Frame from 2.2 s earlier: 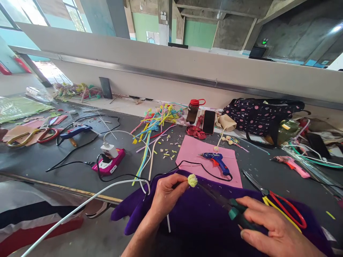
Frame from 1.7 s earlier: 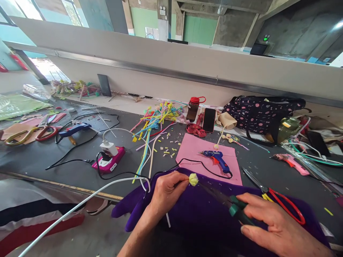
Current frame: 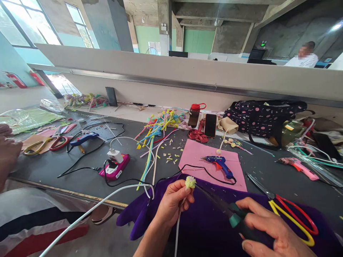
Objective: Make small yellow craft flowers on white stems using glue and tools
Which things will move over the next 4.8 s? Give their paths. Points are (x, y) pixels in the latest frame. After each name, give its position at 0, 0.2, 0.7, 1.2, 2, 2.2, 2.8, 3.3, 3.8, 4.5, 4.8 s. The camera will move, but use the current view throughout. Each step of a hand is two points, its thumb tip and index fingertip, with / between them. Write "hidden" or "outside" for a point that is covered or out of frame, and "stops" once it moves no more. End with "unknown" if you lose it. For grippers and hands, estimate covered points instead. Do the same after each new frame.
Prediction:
yellow craft flower on white stem: (190, 183) (191, 185) (192, 185) (192, 186) (181, 179) (183, 183) (185, 187) stops
left hand: (191, 188)/(190, 192) (192, 188)/(191, 193) (192, 188)/(190, 194) (190, 189)/(190, 196) (181, 184)/(183, 188) (183, 189)/(184, 192) (186, 192)/(186, 194) (188, 191)/(188, 194) (187, 192)/(188, 195) (188, 192)/(187, 195) (187, 192)/(186, 198)
right hand: (244, 243)/(249, 241) (245, 242)/(251, 243) (246, 241)/(252, 244) (247, 244)/(254, 245) (248, 240)/(250, 241) (242, 240)/(247, 241) (244, 247)/(244, 245) (243, 248)/(244, 246) (244, 247)/(243, 241) unknown

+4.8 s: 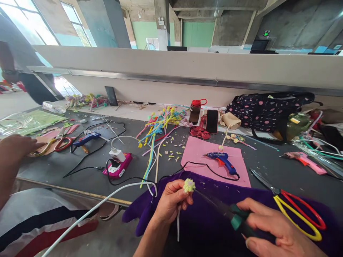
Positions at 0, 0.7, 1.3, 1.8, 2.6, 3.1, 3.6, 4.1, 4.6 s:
yellow craft flower on white stem: (189, 186) (192, 195) (180, 178) (190, 182) (211, 194) (211, 193) (196, 182) (202, 184) (200, 188)
green-handled needle-nose pliers: hidden (236, 216) (234, 213) (217, 191) (214, 190) stops
left hand: (189, 190)/(188, 195) (190, 198)/(190, 203) (181, 183)/(181, 187) (189, 189)/(193, 195) (209, 197)/(213, 203) (210, 198)/(213, 203) (198, 190)/(201, 193) (203, 198)/(205, 191) (202, 195)/(203, 192)

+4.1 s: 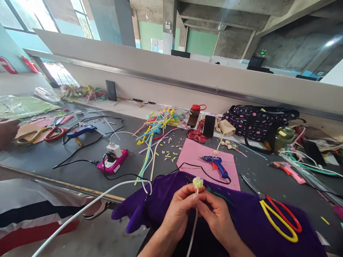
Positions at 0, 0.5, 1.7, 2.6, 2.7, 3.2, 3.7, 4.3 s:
yellow craft flower on white stem: (198, 183) (195, 187) (187, 192) (195, 211) (196, 213) (201, 200) (195, 190) (195, 197)
green-handled needle-nose pliers: (211, 191) (211, 191) (210, 195) (244, 255) (237, 252) (226, 214) (209, 198) (204, 186)
left hand: (199, 195)/(200, 190) (197, 194)/(198, 191) (187, 197)/(187, 199) (196, 219)/(196, 223) (197, 222)/(199, 226) (202, 207)/(203, 213) (196, 196)/(199, 203) (196, 203)/(195, 209)
right hand: (195, 202)/(194, 208) (195, 204)/(195, 213) (220, 208)/(215, 190) outside/(232, 243) outside/(229, 242) (224, 218)/(220, 216) (207, 200)/(208, 203) (207, 195)/(210, 194)

